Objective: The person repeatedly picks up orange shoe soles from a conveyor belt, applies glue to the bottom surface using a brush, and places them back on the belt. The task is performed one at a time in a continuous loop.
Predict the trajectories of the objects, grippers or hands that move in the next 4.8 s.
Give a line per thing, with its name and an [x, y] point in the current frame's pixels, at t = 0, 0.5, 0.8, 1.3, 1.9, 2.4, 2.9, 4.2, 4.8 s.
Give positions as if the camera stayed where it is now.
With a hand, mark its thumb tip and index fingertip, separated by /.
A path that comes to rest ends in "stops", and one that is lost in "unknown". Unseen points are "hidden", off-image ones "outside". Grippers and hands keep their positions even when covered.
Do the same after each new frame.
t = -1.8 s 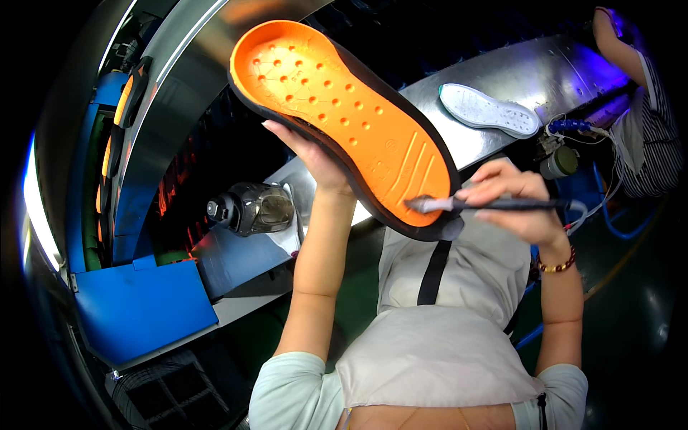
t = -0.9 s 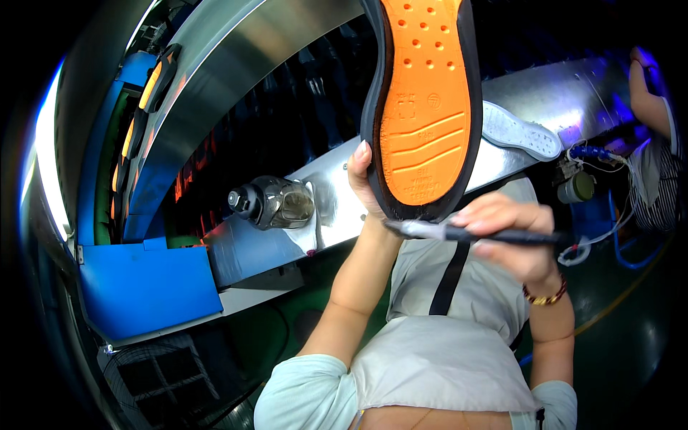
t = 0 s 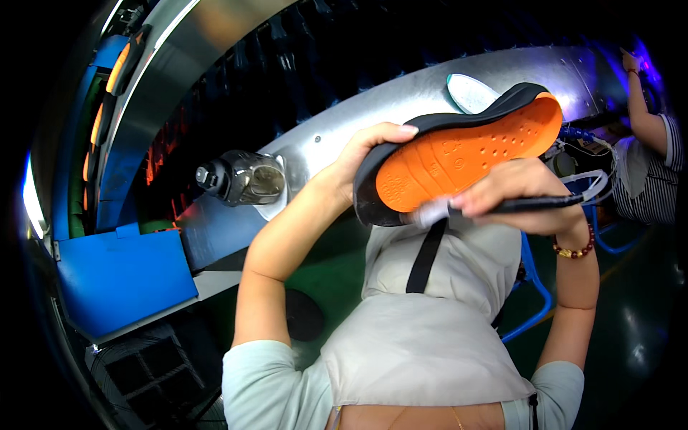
orange and black shoe sole: [460, 157] [442, 163] [428, 148] [430, 146] [436, 135] [379, 104] [365, 92] [446, 180] [423, 179]
black glue brush with tube: [497, 206] [520, 216] [519, 219] [484, 111] [491, 120] [500, 192] [497, 206] [498, 211] [519, 186]
left hand: [411, 125]/[439, 137] [379, 136]/[403, 144] [340, 126]/[373, 122] [371, 107]/[432, 105] [359, 103]/[427, 93] [301, 95]/[357, 58] [276, 88]/[334, 45] [435, 145]/[447, 164] [384, 153]/[400, 169]
right hand: [480, 220]/[474, 211] [507, 213]/[500, 207] [508, 228]/[505, 217] [470, 112]/[465, 100] [472, 138]/[464, 125] [479, 201]/[475, 182] [488, 216]/[484, 198] [498, 228]/[485, 220] [515, 202]/[508, 186]

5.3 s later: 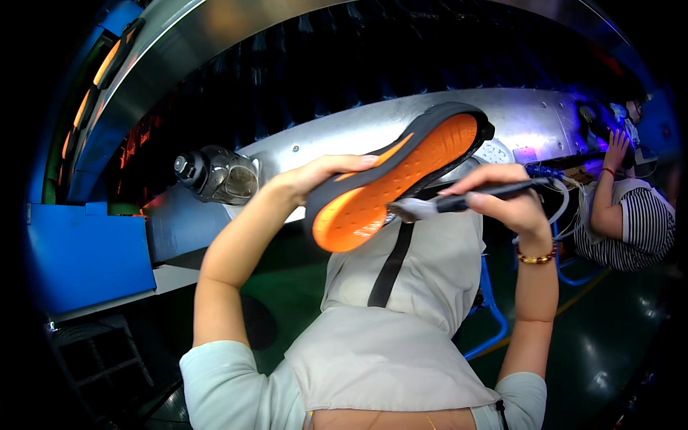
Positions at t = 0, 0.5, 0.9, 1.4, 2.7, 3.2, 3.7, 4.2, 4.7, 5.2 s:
orange and black shoe sole: [400, 177] [394, 166] [397, 157] [385, 149] outside stops
orange and black shoe sole: hidden hidden hidden hidden outside outside outside [405, 155] [431, 153] [420, 169]
black glue brush with tube: [468, 199] [433, 149] [460, 135] [419, 192] [521, 160] [498, 177] [504, 176] [508, 185] [465, 148] [459, 132]
left hand: [370, 159]/[383, 178] [394, 155]/[402, 177] [369, 144]/[391, 152] [365, 140]/[385, 145] outside outside outside [351, 123]/[398, 117] [375, 122]/[420, 111] [372, 136]/[423, 139]
right hand: [461, 199]/[453, 192] [413, 141]/[417, 159] [448, 132]/[450, 124] [417, 195]/[412, 175] [548, 176]/[533, 159] [498, 183]/[500, 173] [504, 178]/[505, 169] [498, 184]/[497, 173] [463, 145]/[456, 139] [445, 133]/[445, 124]

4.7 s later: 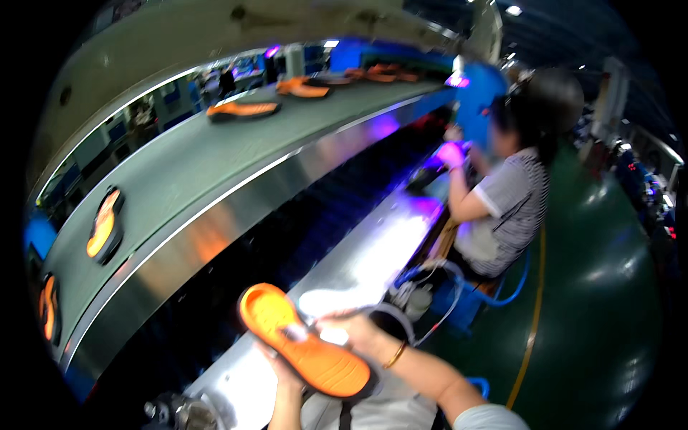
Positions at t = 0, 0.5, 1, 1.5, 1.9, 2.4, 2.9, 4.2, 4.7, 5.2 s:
orange and black shoe sole: [304, 344] [307, 357] [293, 365] [266, 354] [246, 341] [243, 334] [252, 322] [267, 317] [316, 367] [308, 373]
black glue brush with tube: [328, 321] [310, 319] [313, 331] [332, 376] [346, 360] [365, 379] [331, 385] [321, 383] [348, 383] [361, 366]
left hand: [255, 344]/[282, 318] [263, 353]/[298, 333] [236, 359]/[273, 334] [214, 354]/[241, 324] [192, 343]/[217, 309] [183, 326]/[212, 296] [225, 367]/[248, 333] [223, 345]/[240, 327] [274, 355]/[298, 360] [257, 374]/[280, 374]
right hand: [324, 321]/[318, 320] [302, 326]/[299, 320] [310, 343]/[303, 335] [325, 385]/[314, 377] [343, 375]/[332, 365] [367, 388]/[354, 379] [337, 386]/[327, 376] [323, 395]/[315, 388] [349, 398]/[339, 398] [357, 375]/[347, 373]

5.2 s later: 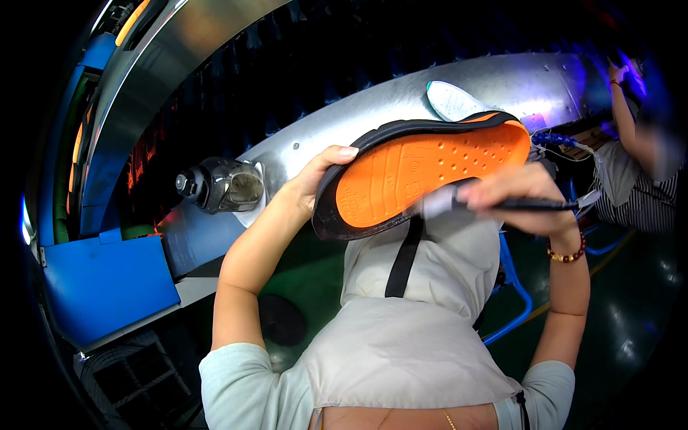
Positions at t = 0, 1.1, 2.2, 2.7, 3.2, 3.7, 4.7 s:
orange and black shoe sole: [421, 172] [394, 140] [356, 108] [336, 92] [378, 78] [441, 139] hidden
black glue brush with tube: [495, 203] [418, 155] [458, 206] [472, 193] [456, 188] [480, 234] [493, 198]
left hand: [352, 147]/[381, 157] [338, 102]/[401, 95] [277, 92]/[367, 45] [244, 88]/[333, 24] [306, 112]/[372, 79] [408, 116]/[430, 133] unknown
right hand: [481, 210]/[475, 200] [411, 154]/[411, 138] [445, 216]/[438, 198] [461, 212]/[457, 194] [455, 205]/[451, 183] [465, 244]/[458, 232] [491, 216]/[484, 201]

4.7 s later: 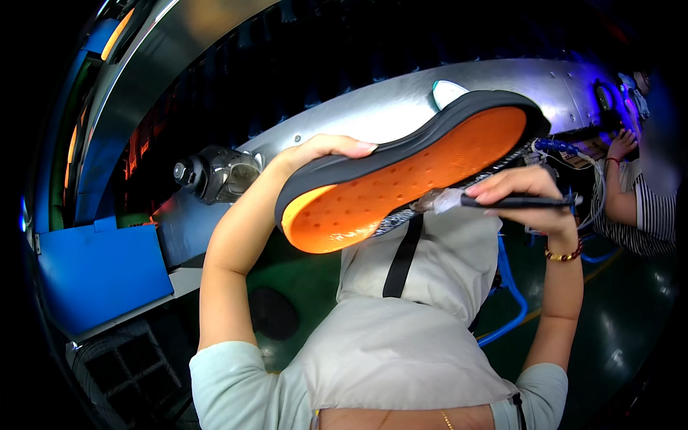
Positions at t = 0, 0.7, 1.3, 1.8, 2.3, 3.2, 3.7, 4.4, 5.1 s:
orange and black shoe sole: hidden hidden [398, 136] [389, 129] [389, 126] [378, 120] [387, 124] hidden hidden
black glue brush with tube: [492, 201] [514, 185] [441, 124] [452, 145] [480, 124] [441, 197] [487, 142] [532, 105] [493, 106]
right hand: [490, 218]/[484, 204] [504, 197]/[495, 182] [425, 109]/[432, 133] [443, 131]/[438, 132] [470, 125]/[468, 110] [435, 195]/[427, 188] [479, 138]/[474, 124] [546, 113]/[537, 105] [506, 108]/[499, 104]

